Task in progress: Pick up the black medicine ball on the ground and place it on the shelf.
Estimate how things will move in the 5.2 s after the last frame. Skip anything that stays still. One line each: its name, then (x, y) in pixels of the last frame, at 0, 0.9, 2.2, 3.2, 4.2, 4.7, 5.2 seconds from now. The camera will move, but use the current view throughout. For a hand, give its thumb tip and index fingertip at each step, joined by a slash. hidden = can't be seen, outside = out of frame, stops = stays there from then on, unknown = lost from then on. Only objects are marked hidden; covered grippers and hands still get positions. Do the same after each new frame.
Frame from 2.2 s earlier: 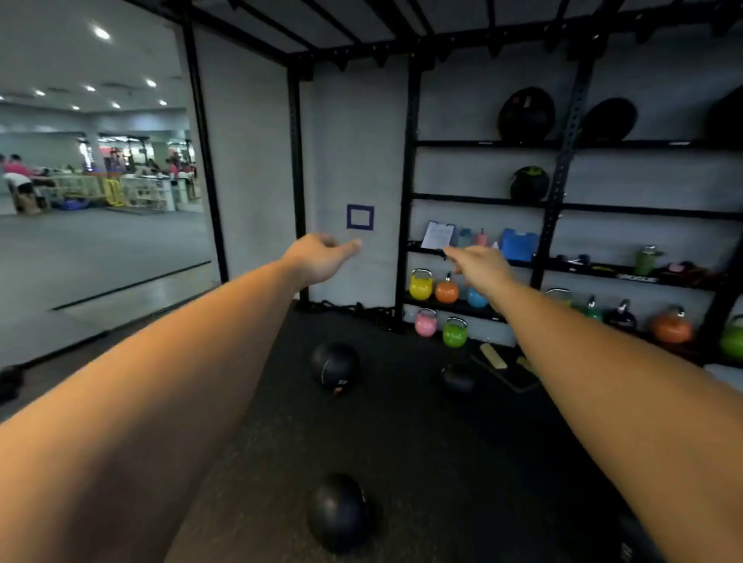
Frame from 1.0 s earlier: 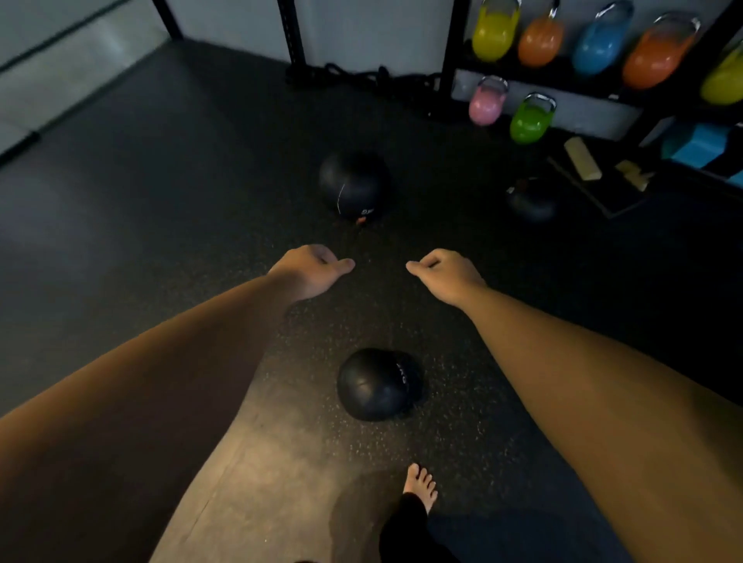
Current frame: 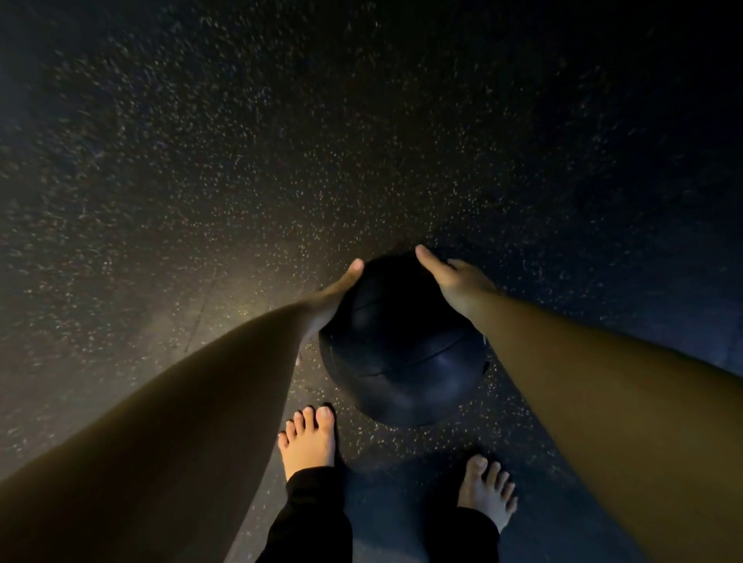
black medicine ball with stitched seams: (403, 340) outside hidden hidden hidden hidden hidden
left hand: (300, 395)/(295, 382) (272, 91)/(254, 81) unknown

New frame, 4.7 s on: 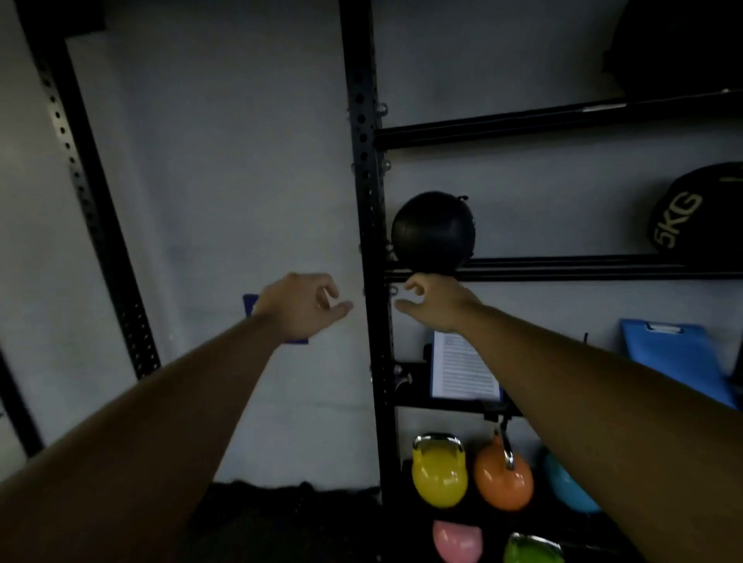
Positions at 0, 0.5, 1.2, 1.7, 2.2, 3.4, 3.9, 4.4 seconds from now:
left hand: (349, 304)/(331, 301) (250, 470)/(211, 481) unknown
right hand: (390, 304)/(401, 288) (315, 458)/(343, 418) unknown

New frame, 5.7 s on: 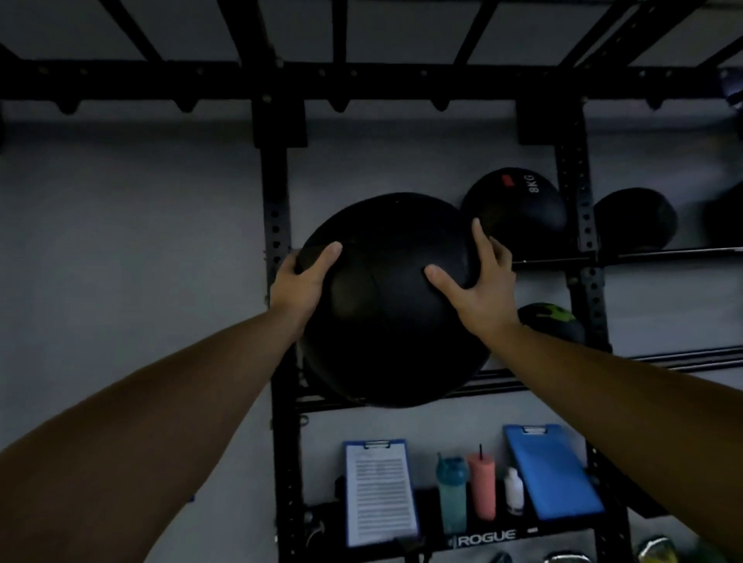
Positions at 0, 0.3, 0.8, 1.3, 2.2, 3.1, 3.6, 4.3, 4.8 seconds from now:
large black medicine ball: (395, 300) (433, 324) (431, 341) (437, 339) (429, 341) stops
left hand: (339, 240)/(318, 251) (398, 278)/(384, 287) (422, 317)/(399, 303) (437, 337)/(416, 328) outside outside outside outside outside
right hand: (430, 266)/(477, 217) (462, 292)/(489, 261) (443, 303)/(451, 292) (466, 333)/(473, 317) outside outside outside outside outside

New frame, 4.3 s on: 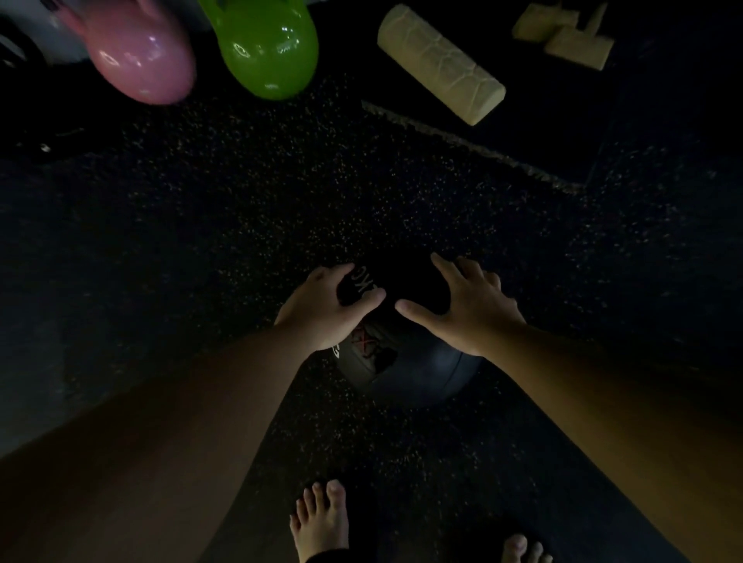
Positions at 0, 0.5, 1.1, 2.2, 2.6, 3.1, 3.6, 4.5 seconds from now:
black 2KG medicine ball with red markings: (406, 327) (405, 329) (266, 178) hidden hidden hidden hidden hidden
left hand: (383, 288)/(353, 264) (367, 276)/(348, 285) (128, 15)/(187, 118) unknown
right hand: (400, 300)/(436, 249) (394, 303)/(434, 248) (237, 96)/(351, 4) unknown

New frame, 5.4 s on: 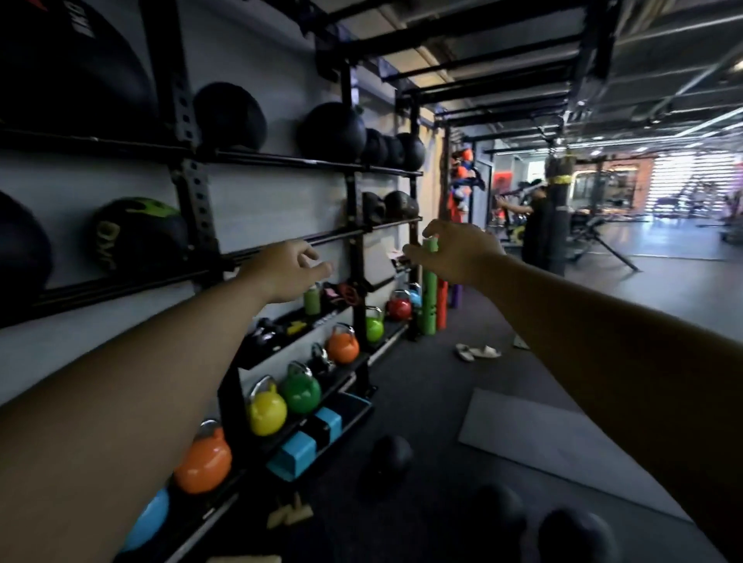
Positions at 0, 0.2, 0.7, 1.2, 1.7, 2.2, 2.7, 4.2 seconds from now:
small black rubber medicine ball: (497, 517) (497, 517) (497, 517) (497, 517) (497, 517) (497, 517) (497, 517) (442, 414)
left hand: (348, 269)/(328, 268) (438, 318)/(413, 312) (491, 354)/(475, 345) (493, 360)/(481, 357) (521, 377)/(507, 373) (499, 380)/(487, 380) (487, 428)/(477, 429) (433, 385)/(418, 393)
right hand: (411, 250)/(431, 239) (498, 300)/(516, 289) (571, 362)/(594, 357) (565, 381)/(584, 380) (573, 384)/(581, 380) (527, 388)/(530, 384) (513, 435)/(515, 433) (446, 383)/(441, 381)

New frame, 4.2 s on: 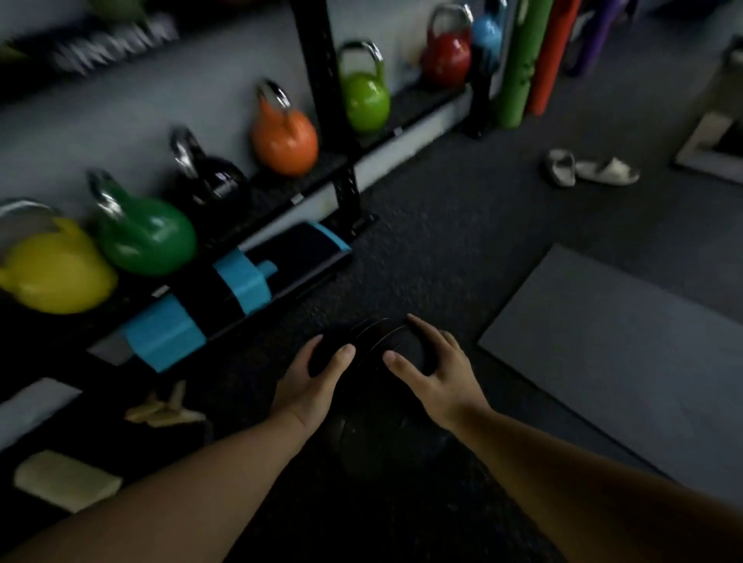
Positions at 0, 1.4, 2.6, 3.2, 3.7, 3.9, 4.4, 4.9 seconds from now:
small black rubber medicine ball: (381, 395) hidden outside outside outside outside hidden hidden

